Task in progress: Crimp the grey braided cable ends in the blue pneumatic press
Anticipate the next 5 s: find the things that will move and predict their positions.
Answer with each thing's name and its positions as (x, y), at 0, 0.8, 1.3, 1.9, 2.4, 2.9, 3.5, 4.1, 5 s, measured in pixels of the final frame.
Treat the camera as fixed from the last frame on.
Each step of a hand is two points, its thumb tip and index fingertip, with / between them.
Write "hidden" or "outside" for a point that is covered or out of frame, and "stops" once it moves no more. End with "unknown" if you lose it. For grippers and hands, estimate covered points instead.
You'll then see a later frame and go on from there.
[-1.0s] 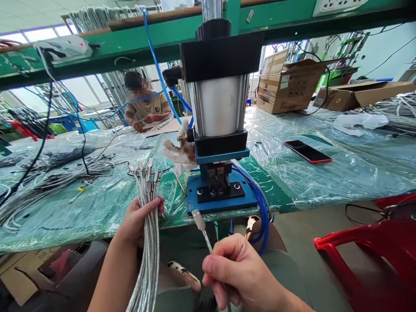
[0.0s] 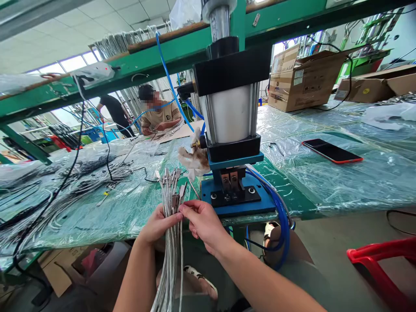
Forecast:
grey braided cable: (181, 243) (233, 256) (228, 253) (233, 252) (231, 248) (246, 244) (251, 249) (244, 251) (240, 251)
left hand: (182, 214)/(181, 215) (175, 208)/(176, 211) stops
right hand: (180, 206)/(180, 209) (228, 210)/(224, 231) (227, 198)/(225, 210) (229, 199)/(226, 211) (233, 204)/(222, 209) (232, 207)/(232, 226) (232, 204)/(235, 224) (227, 199)/(230, 217) (228, 200)/(230, 217)

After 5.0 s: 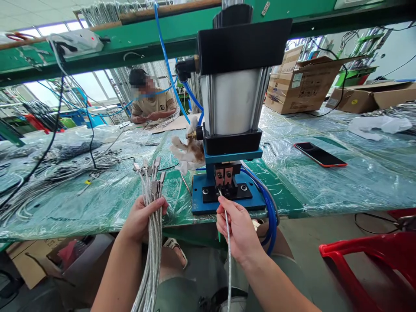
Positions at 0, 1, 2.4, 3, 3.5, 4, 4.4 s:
bundle of grey braided cables: (155, 231) (156, 232) (154, 246) (176, 268) (191, 268) (164, 262) (160, 238)
grey braided cable: hidden hidden hidden (190, 264) (202, 262) (220, 261) (245, 251)
left hand: (165, 199)/(164, 203) (164, 199)/(165, 205) (165, 199)/(165, 206) (185, 247)/(192, 237) (202, 266)/(210, 255) (175, 243)/(178, 256) (163, 194)/(166, 214)
right hand: (221, 195)/(221, 213) (224, 201)/(221, 214) (217, 300)/(226, 311) (188, 269)/(191, 272) (199, 260)/(201, 266) (217, 232)/(211, 243) (231, 223)/(232, 245)

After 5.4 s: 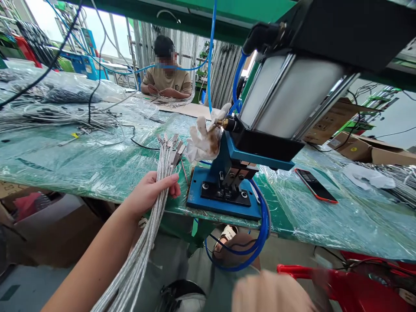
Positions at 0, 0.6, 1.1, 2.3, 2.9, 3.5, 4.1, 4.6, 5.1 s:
grey braided cable: hidden (220, 249) (215, 248) (213, 244) (209, 247) (210, 248) (213, 246) (220, 252) hidden
left hand: (181, 177)/(176, 193) (180, 176)/(175, 193) (179, 177)/(174, 194) (179, 177)/(173, 194) (178, 176)/(174, 194) (178, 177)/(174, 194) (178, 178)/(173, 194) (176, 177)/(172, 194) (173, 184)/(176, 196)

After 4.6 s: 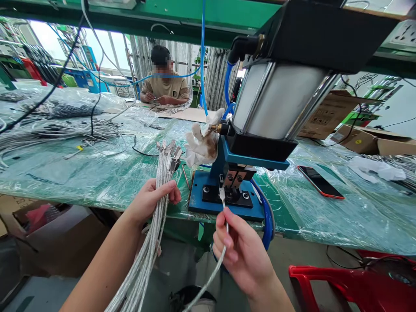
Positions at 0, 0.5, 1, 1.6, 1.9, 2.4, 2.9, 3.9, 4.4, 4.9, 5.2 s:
bundle of grey braided cables: (159, 218) (156, 232) (156, 230) (160, 224) stops
grey braided cable: hidden hidden (202, 252) (229, 256) (231, 256) (226, 254) (223, 252) (220, 252) (210, 253) (204, 250) (203, 250)
right hand: (224, 212)/(217, 228) (177, 259)/(182, 274) (206, 218)/(190, 230) (225, 214)/(213, 256) (225, 207)/(223, 241) (227, 204)/(223, 233) (225, 203)/(220, 228) (223, 215)/(208, 242) (229, 213)/(214, 228) (227, 206)/(217, 214) (227, 204)/(216, 207)

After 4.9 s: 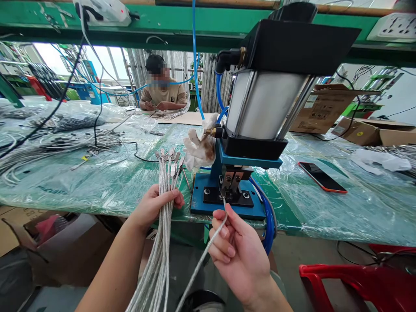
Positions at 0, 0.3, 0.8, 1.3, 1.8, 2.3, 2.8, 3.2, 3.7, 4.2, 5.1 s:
bundle of grey braided cables: (164, 227) (163, 227) (162, 227) (164, 225) (163, 225) (163, 225) (162, 226) (162, 225) (160, 238) (156, 238) (160, 228)
grey braided cable: (206, 250) (205, 249) (205, 250) (205, 247) (211, 248) (212, 248) (213, 248) (221, 249) hidden hidden hidden
grey braided cable: hidden hidden hidden hidden hidden hidden hidden hidden hidden (170, 241) (302, 172)
left hand: (180, 192)/(179, 203) (178, 191)/(177, 202) (177, 191)/(176, 202) (176, 190)/(177, 201) (177, 190)/(177, 202) (178, 191)/(177, 203) (178, 191)/(177, 203) (176, 191)/(177, 202) (176, 189)/(179, 205) (173, 197)/(176, 200) (179, 192)/(178, 192)
right hand: (227, 206)/(216, 215) (227, 204)/(215, 207) (226, 205)/(222, 213) (227, 200)/(224, 203) (226, 199)/(226, 206) (227, 201)/(226, 210) (228, 201)/(227, 211) (229, 206)/(228, 219) (192, 278)/(204, 298) (165, 232)/(162, 229) (312, 187)/(241, 162)

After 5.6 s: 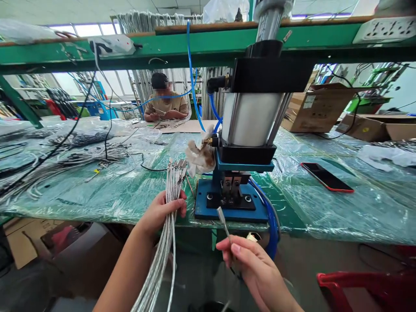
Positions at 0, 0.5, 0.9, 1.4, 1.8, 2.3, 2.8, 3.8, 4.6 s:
grey braided cable: (234, 258) (238, 256) (236, 254) (237, 255) (237, 254) (235, 253) (229, 252) (223, 252) (226, 251)
right hand: (234, 243)/(221, 246) (235, 227)/(231, 244) (229, 211)/(226, 221) (227, 202)/(225, 207) (228, 202)/(225, 208) (228, 202)/(223, 209) (224, 211)/(218, 219) (226, 202)/(220, 206) (227, 201)/(221, 207)

